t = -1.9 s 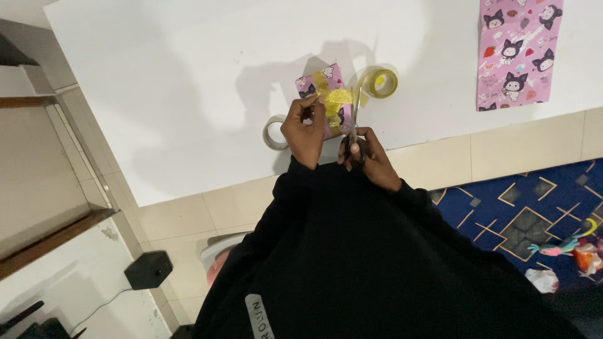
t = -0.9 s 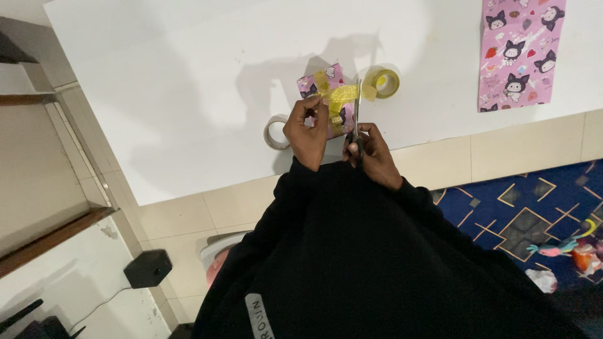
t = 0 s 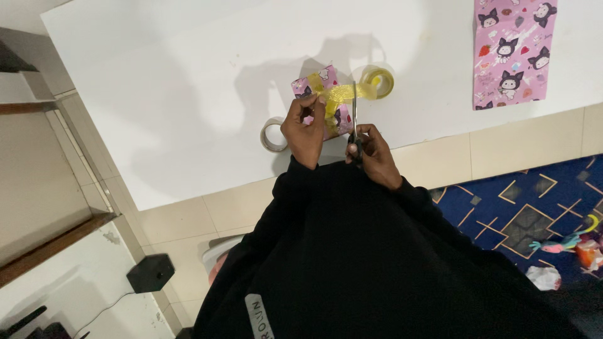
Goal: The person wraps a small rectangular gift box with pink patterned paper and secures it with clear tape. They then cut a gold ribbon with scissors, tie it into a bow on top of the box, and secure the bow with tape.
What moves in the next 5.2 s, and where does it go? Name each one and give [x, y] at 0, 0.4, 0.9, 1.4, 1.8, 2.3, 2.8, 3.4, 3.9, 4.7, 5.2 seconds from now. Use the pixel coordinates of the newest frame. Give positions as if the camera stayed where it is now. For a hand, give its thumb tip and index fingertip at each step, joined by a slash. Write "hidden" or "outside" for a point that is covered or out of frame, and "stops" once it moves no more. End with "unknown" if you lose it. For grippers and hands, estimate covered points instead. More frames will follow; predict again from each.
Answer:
black-handled scissors: [354, 128] [368, 116] [427, 80] [428, 79] [432, 79] stops
clear tape roll: [274, 135] [274, 135] [274, 135] [274, 135] [274, 135] [274, 135] [274, 135] [248, 147] [190, 184] [183, 202] [219, 197]
short gold ribbon piece: [339, 93] [336, 91] [324, 92] [315, 97] [292, 94] [301, 92] [295, 86] stops
left hand: [321, 102]/[316, 99] [320, 100]/[315, 96] [308, 99]/[306, 92] [301, 106]/[298, 93] [282, 107]/[276, 101] [294, 100]/[290, 96] [293, 112]/[286, 108] [309, 136]/[299, 127] [310, 150]/[296, 144] [308, 160]/[296, 137] [315, 158]/[312, 134]
right hand: [349, 144]/[351, 133] [359, 133]/[362, 122] [421, 96]/[432, 84] [423, 98]/[436, 86] [427, 98]/[438, 86] [411, 98]/[421, 88] [408, 99]/[416, 88] [337, 136]/[331, 121] [314, 139]/[307, 116] [307, 152]/[305, 146] [318, 150]/[320, 146]

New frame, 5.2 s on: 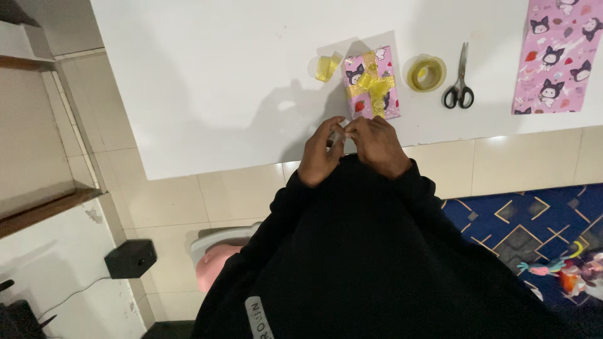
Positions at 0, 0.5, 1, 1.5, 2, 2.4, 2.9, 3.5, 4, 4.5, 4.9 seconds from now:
black-handled scissors: [461, 81] [461, 81] [461, 81] [453, 80] [452, 81] [446, 108] [398, 137] stops
clear tape roll: [339, 137] [372, 133] [372, 138] [365, 138] [362, 134] stops
left hand: [341, 143]/[341, 119] [369, 136]/[363, 134] [369, 139]/[367, 138] [363, 132]/[359, 133] [363, 127]/[357, 127] [364, 124]/[358, 126] [364, 122]/[358, 119] [365, 125]/[363, 116] [366, 127]/[367, 115] [371, 128]/[371, 118] [370, 131]/[372, 113]
right hand: [348, 136]/[351, 131] [374, 129]/[372, 125] [384, 129]/[383, 107] [445, 97]/[454, 89] [446, 98]/[459, 86] [440, 113]/[444, 99] [405, 154]/[405, 142] [405, 154]/[401, 142] [413, 151]/[406, 140] [411, 149]/[403, 140] [413, 154]/[403, 142]

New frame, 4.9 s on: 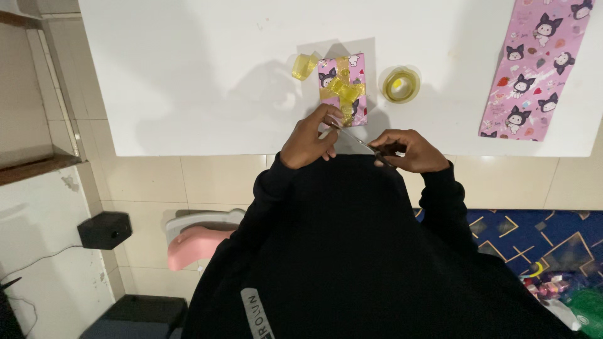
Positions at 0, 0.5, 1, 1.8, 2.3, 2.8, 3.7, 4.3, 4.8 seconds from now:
black-handled scissors: [366, 145] [404, 116] [425, 92] [419, 89] stops
clear tape roll: [325, 132] [300, 123] [281, 116] [281, 112] stops
small strip of clear tape: [336, 120] [308, 97] hidden hidden hidden [303, 96] [341, 118] [357, 112] [344, 101]
left hand: [336, 133]/[340, 115] [303, 116]/[304, 93] [303, 116]/[303, 90] [295, 119]/[303, 93] [293, 122]/[303, 93] [307, 119]/[297, 95] [333, 125]/[330, 120] [340, 104]/[343, 96] [324, 115]/[332, 97]
right hand: [378, 162]/[371, 149] [398, 129]/[401, 110] [419, 105]/[430, 91] [415, 106]/[424, 92] [413, 101]/[425, 87] [364, 110]/[371, 88] [349, 122]/[351, 120] [363, 110]/[364, 109] [350, 106]/[354, 104]

